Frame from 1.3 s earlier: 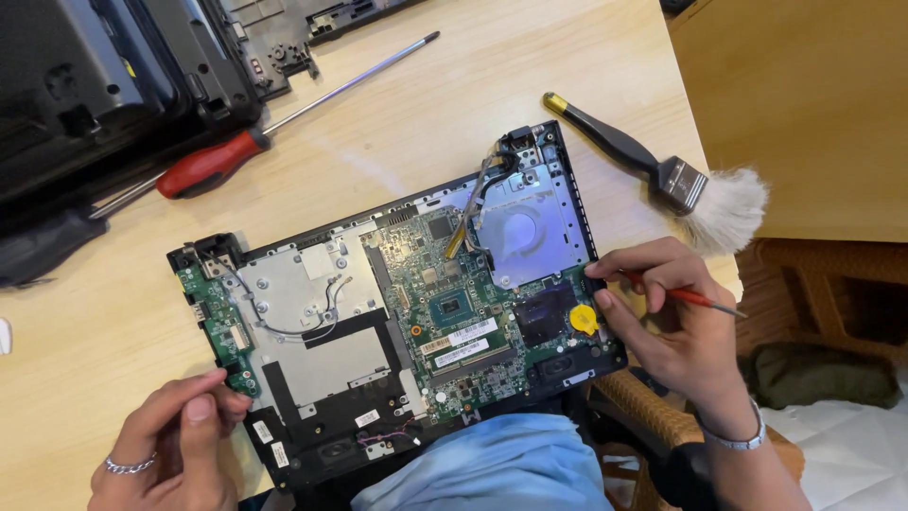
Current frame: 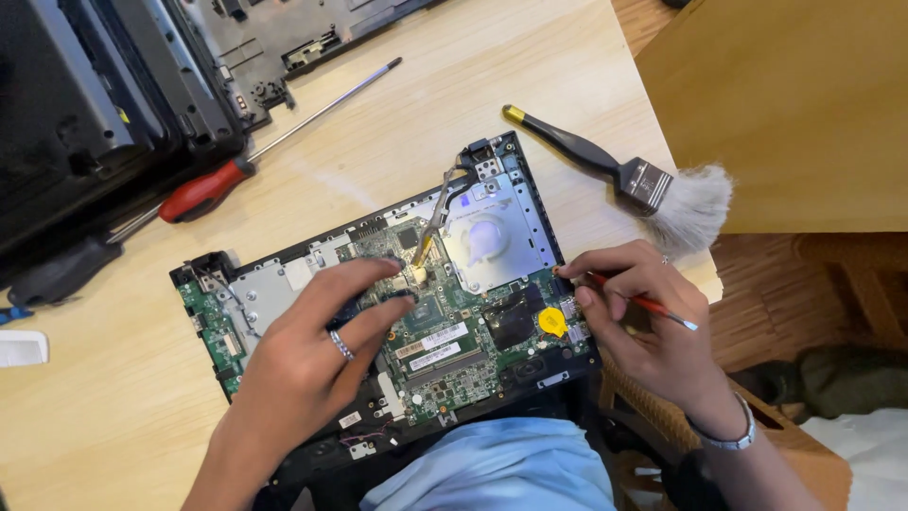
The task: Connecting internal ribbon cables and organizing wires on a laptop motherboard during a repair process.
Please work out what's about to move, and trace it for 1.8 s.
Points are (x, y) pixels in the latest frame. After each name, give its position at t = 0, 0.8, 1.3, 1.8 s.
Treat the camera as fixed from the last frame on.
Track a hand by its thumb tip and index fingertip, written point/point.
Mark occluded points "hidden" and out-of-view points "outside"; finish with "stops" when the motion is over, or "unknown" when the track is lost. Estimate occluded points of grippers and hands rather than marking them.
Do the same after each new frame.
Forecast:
small red screwdriver: (645, 304) (639, 332) (639, 349) (638, 340)
thin black and white antenna wires: (250, 321) (330, 311) (318, 297) (334, 308)
left hand: (381, 320)/(404, 302) (353, 329)/(367, 314) (360, 329)/(380, 306) (370, 326)/(374, 305)
right hand: (583, 287)/(616, 314) (593, 303)/(604, 338) (586, 310)/(600, 341) (581, 296)/(588, 323)

